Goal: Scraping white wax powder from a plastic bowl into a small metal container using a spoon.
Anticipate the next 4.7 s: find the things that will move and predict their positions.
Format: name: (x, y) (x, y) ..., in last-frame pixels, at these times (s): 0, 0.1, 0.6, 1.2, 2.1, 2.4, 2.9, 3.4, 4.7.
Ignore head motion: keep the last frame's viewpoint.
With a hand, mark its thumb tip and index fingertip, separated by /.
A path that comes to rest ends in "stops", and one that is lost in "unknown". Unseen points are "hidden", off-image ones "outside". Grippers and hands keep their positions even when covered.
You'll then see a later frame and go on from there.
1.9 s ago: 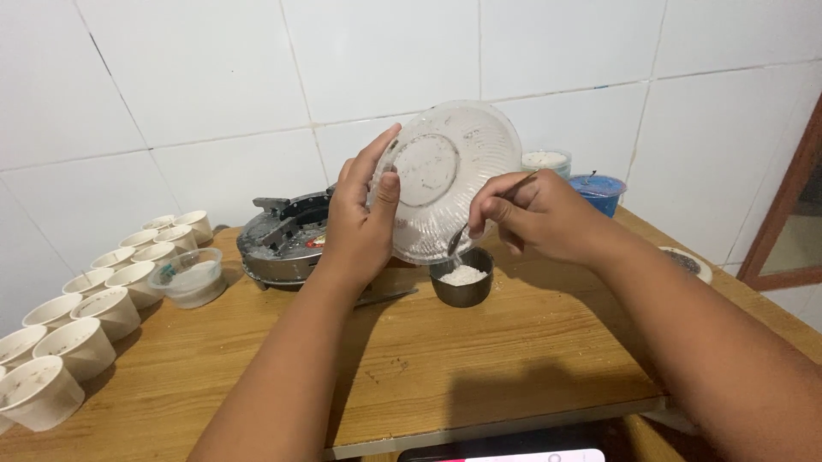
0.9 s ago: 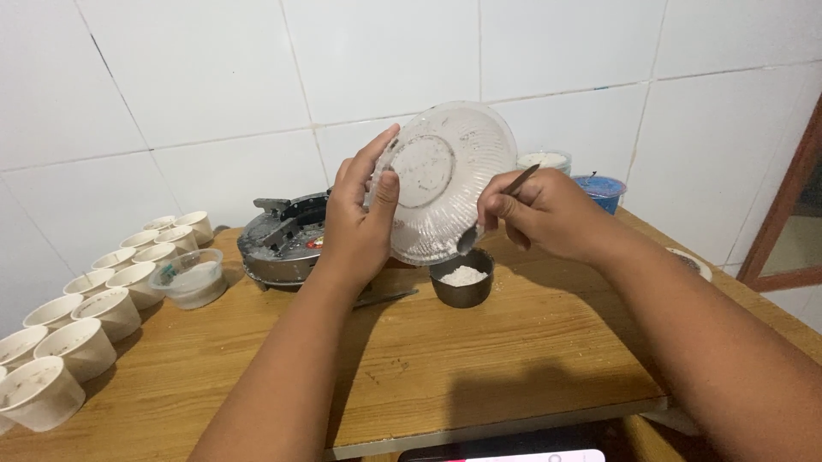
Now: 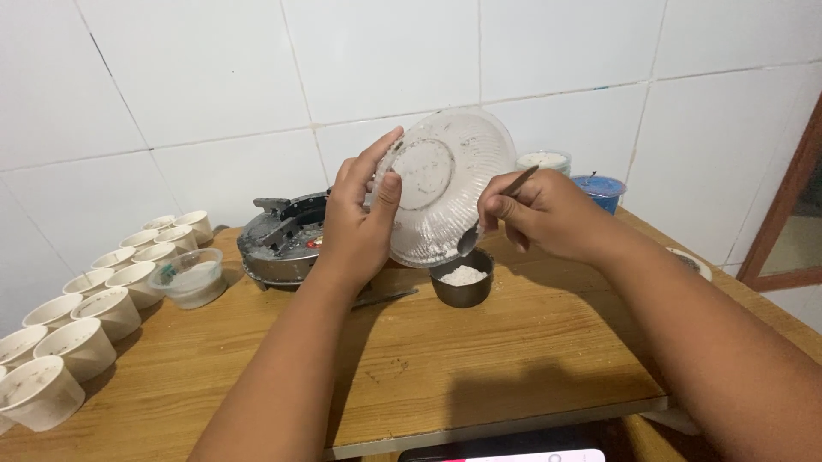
large clear ribbed plastic bowl: (444, 187) (444, 186) (444, 186) (445, 186) (449, 185) (451, 185) (456, 198) stops
metal spoon: (498, 205) (497, 200) (497, 200) (493, 207) (482, 201) (485, 200) (486, 202) (497, 199) (492, 206)
left hand: (392, 168)/(396, 128) (391, 168)/(396, 127) (390, 168)/(395, 127) (393, 169)/(397, 127) (395, 171)/(398, 124) (399, 173)/(401, 127) (417, 188)/(417, 139) stops
right hand: (483, 194)/(479, 218) (484, 186)/(480, 211) (484, 188)/(478, 214) (480, 197)/(475, 225) (478, 192)/(458, 210) (479, 195)/(458, 208) (476, 191)/(459, 218) (481, 194)/(466, 218) (472, 195)/(470, 228)

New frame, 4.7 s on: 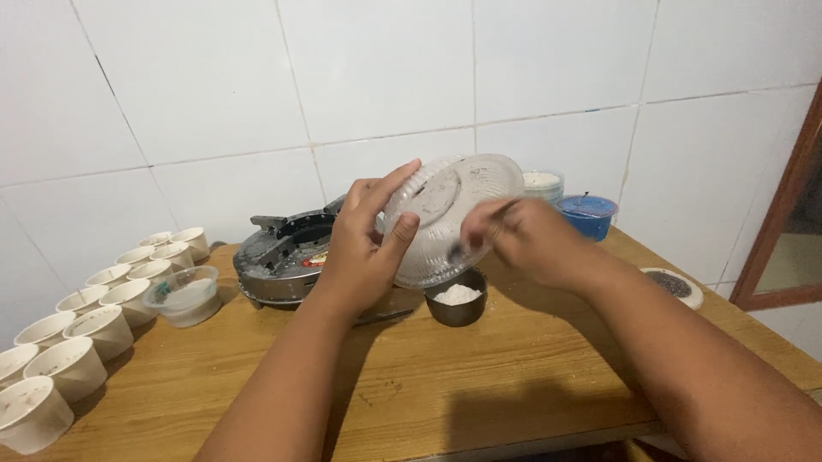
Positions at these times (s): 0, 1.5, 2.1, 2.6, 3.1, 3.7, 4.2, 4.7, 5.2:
metal spoon: (485, 227) (471, 258) (469, 248) (481, 232) (485, 229) (481, 235) (489, 226) stops
right hand: (465, 216)/(464, 248) (455, 265)/(445, 271) (443, 254)/(439, 268) (461, 240)/(454, 258) (464, 236)/(456, 253) (464, 241)/(452, 259) (474, 228)/(467, 253) (466, 225)/(455, 246) (468, 230)/(462, 255)

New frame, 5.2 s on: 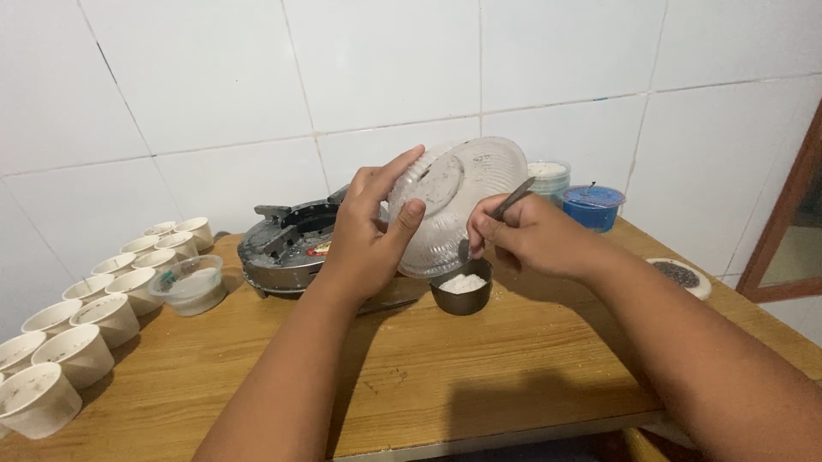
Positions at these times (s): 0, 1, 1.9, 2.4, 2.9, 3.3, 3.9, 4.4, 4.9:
large clear ribbed plastic bowl: (456, 205) (421, 179) (462, 209) (574, 210) (571, 215) (561, 232) (553, 241) (555, 240) (555, 248)
metal spoon: (495, 216) (517, 177) (520, 198) (653, 197) (655, 198) (639, 211) (631, 226) (631, 227) (622, 238)
small metal pot with wooden handle: (461, 287) (461, 287) (461, 287) (461, 287) (461, 287) (460, 288) (462, 290) (431, 310) (427, 304)
left hand: (418, 196)/(416, 148) (359, 162)/(369, 139) (391, 177)/(395, 198) (433, 227)/(420, 209) (423, 292)/(423, 265) (416, 292)/(406, 283) (406, 297)/(406, 292) (377, 310)/(366, 323) (381, 312)/(371, 322)
right hand: (474, 219)/(468, 244) (506, 161)/(493, 172) (527, 182)/(513, 179) (651, 179)/(640, 173) (641, 189)/(629, 194) (635, 198)/(616, 203) (620, 216)/(608, 215) (619, 213)/(614, 217) (619, 221)/(615, 222)

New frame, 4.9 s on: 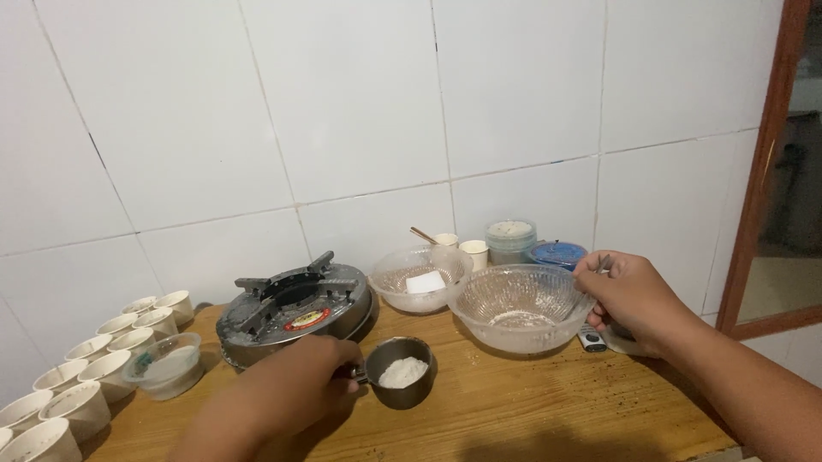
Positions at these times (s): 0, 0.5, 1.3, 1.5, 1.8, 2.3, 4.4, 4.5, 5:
large clear ribbed plastic bowl: (521, 308) (522, 324) (513, 328) stops
metal spoon: (582, 295) (573, 317) (549, 325) stops
left hand: (356, 384)/(346, 394) (357, 394)/(345, 400) (316, 400)/(318, 400) (298, 396)/(303, 392) (318, 389)/(309, 391) (360, 402)/(337, 387) (301, 349)/(325, 290) (330, 373)/(336, 327) (344, 386)/(327, 395)
right hand: (578, 279)/(575, 280) (572, 278)/(578, 285) (560, 288)/(559, 275) (563, 284)/(565, 267) (564, 282)/(570, 258) (559, 289)/(558, 265) (579, 242)/(522, 174) (511, 243)/(509, 221) (512, 263)/(538, 268)

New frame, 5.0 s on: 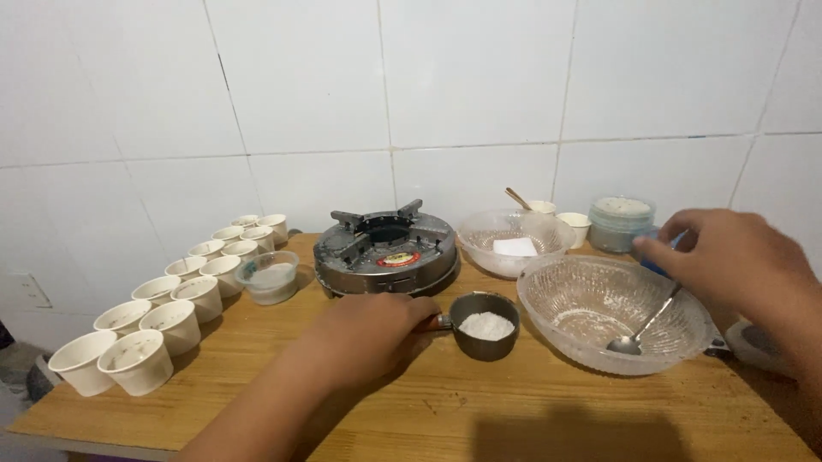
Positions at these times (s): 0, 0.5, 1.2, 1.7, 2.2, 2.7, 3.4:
large clear ribbed plastic bowl: (613, 314) (605, 318) (431, 210) (272, 198) (256, 206) (272, 199) (395, 235)
metal spoon: (650, 318) (650, 318) (481, 201) (316, 173) (262, 190) (277, 182) (402, 222)
round metal portable stove: (387, 254) (387, 254) (387, 254) (387, 254) (372, 244) (420, 197) (660, 258)
left hand: (435, 332)/(416, 337) (417, 354)/(398, 333) (366, 275)/(384, 211) (242, 226)/(230, 222) (234, 228)/(221, 228) (245, 224)/(240, 215) (378, 256)/(365, 253)
right hand: (632, 243)/(660, 255) (643, 277)/(640, 292) (481, 178)/(484, 190) (410, 236)/(431, 223) (420, 221)/(413, 222) (465, 170)/(473, 162) (734, 218)/(735, 226)

